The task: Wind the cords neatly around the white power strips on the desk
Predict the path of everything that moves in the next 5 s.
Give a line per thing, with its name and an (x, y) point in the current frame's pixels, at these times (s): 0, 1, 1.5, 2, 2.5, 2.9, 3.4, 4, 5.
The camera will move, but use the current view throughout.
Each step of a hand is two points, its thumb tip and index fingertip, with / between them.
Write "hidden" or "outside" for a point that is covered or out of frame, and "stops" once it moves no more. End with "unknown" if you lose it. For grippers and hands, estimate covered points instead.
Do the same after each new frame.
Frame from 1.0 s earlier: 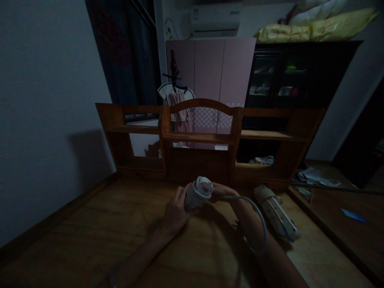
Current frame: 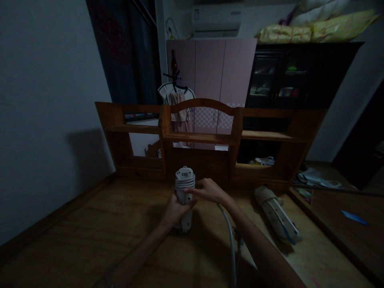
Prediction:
white power strip with grey cord: (185, 200) (183, 200) (184, 196) (177, 191) (172, 185) (173, 188) (192, 196) (212, 218) (186, 193)
left hand: (194, 199)/(185, 188) (193, 199)/(187, 195) (194, 197)/(188, 193) (185, 191)/(177, 183) (181, 187)/(172, 178) (181, 189)/(173, 179) unknown
right hand: (188, 191)/(196, 195) (183, 190)/(197, 195) (186, 186)/(197, 193) (195, 191)/(196, 195) (212, 177)/(212, 181) (203, 188)/(200, 191) (198, 195)/(197, 200) (205, 204)/(206, 203) (204, 183)/(204, 188)

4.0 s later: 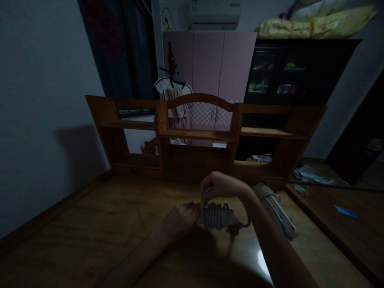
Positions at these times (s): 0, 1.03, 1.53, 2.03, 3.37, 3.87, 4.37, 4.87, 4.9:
white power strip with grey cord: (210, 216) (184, 191) (181, 192) (184, 193) (168, 186) (194, 208) (209, 216) (206, 211) (205, 211)
left hand: (195, 216)/(202, 211) (191, 194)/(179, 180) (190, 193)/(182, 185) (194, 196)/(186, 187) (177, 187)/(167, 177) (191, 210)/(194, 207) (200, 225)/(206, 206) (200, 224)/(198, 201) (200, 224)/(197, 201)
right hand: (204, 202)/(204, 201) (202, 181)/(203, 185) (190, 187)/(202, 185) (194, 184)/(201, 187) (188, 193)/(189, 198) (194, 196)/(194, 198) (202, 204)/(205, 200) (202, 195)/(209, 193) (202, 195)/(208, 194)

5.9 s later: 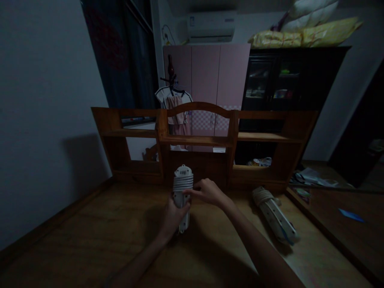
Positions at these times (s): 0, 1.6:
left hand: (189, 199)/(180, 192) (175, 188)/(186, 193)

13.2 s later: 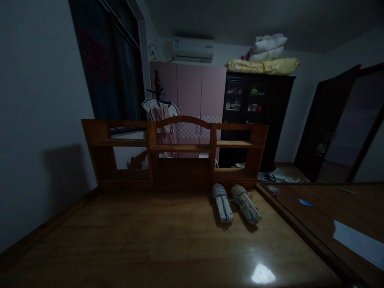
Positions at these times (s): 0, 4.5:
off-white power strip with beige cord: (246, 204) (235, 203)

